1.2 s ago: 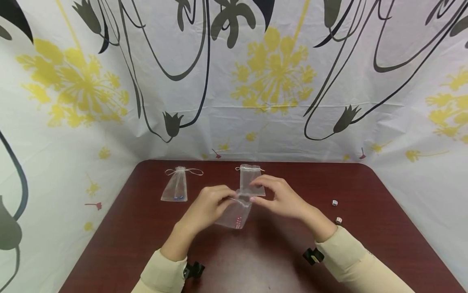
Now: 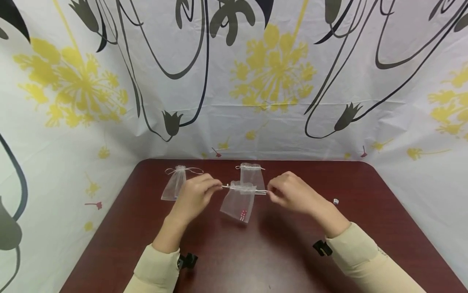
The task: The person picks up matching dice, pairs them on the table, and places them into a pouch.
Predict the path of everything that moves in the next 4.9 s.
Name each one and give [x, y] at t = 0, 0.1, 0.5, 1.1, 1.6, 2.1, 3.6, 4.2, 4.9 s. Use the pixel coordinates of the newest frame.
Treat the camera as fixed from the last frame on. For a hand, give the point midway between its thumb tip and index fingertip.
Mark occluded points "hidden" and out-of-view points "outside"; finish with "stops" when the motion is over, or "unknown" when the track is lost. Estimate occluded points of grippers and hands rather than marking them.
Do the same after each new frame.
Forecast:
sheer white drawstring pouch: [238, 202] [240, 201] [239, 192] [216, 189] [213, 187] stops
red die: [244, 212] [245, 212] [243, 199] [222, 196] [217, 198] stops
left hand: [226, 187] [223, 185] [216, 182] [197, 180] [196, 175] [205, 169] [254, 190] [257, 200] [255, 199]
right hand: [276, 193] [278, 190] [278, 181] [251, 172] [241, 165] [243, 160] [306, 175] [334, 177] [337, 192]

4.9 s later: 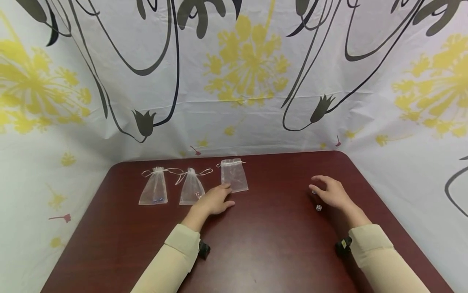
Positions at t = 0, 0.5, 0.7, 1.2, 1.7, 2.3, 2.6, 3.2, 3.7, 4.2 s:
white die: [313, 191] [315, 190] [315, 190] [309, 186] [295, 194] [261, 215] [246, 226] [239, 233] stops
right hand: [315, 182] [316, 190] [317, 191] [309, 188] [296, 196] [263, 218] [247, 229] [241, 236] [264, 209] [286, 197]

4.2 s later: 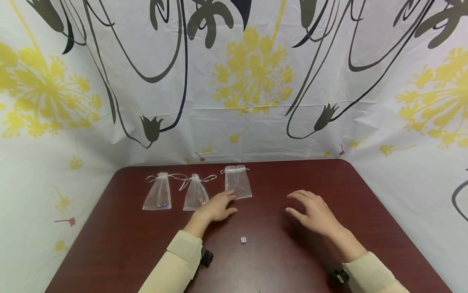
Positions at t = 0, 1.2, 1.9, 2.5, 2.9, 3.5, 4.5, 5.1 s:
white die: [323, 216] [323, 216] [323, 216] [320, 201] [312, 202] [290, 205] [256, 232] [255, 240]
right hand: [290, 204] [321, 214] [325, 218] [322, 204] [315, 203] [292, 207] [259, 235] [256, 243]

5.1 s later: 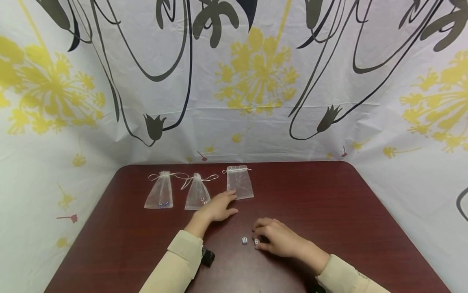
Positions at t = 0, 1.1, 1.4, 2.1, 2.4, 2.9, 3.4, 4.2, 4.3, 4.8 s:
sheer white drawstring pouch: [239, 181] [239, 181] [239, 181] [243, 185] [241, 186] [244, 183] [243, 194] [238, 203] stops
left hand: [242, 203] [233, 182] [234, 186] [237, 186] [237, 184] [238, 185] [235, 195] [230, 200] [230, 195] [229, 192]
right hand: [258, 244] [263, 216] [265, 209] [274, 203] [277, 202] [277, 200] [272, 195] [256, 193] stops

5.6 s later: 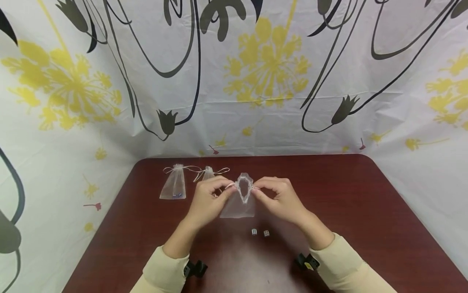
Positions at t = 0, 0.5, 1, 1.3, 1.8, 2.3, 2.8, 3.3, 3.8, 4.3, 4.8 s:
sheer white drawstring pouch: [241, 199] [233, 194] [232, 194] [232, 194] [231, 195] [231, 196] stops
white die: [254, 232] [254, 232] [254, 232] [254, 232] [254, 232] [255, 218] [260, 200] [263, 185] [248, 182] [233, 215] [234, 211]
left hand: [241, 188] [228, 186] [226, 186] [226, 187] [226, 188] [226, 188] [226, 188] [227, 189] [232, 190] [234, 191] [230, 192]
right hand: [255, 190] [255, 196] [254, 213] [252, 225] [255, 234] [256, 222] [261, 204] [263, 189] [248, 185] [244, 184] [258, 185]

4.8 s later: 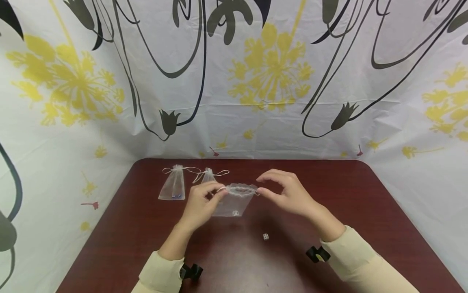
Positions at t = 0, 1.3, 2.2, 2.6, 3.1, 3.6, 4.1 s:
white die: [265, 236] [265, 236] [266, 237] [270, 215] [276, 189] [260, 186] hidden
left hand: [233, 193] [232, 193] [232, 193] [232, 193] [233, 193] [240, 192] [244, 193]
right hand: [261, 187] [270, 222] [269, 238] [273, 218] [278, 192] [263, 189] [254, 189]

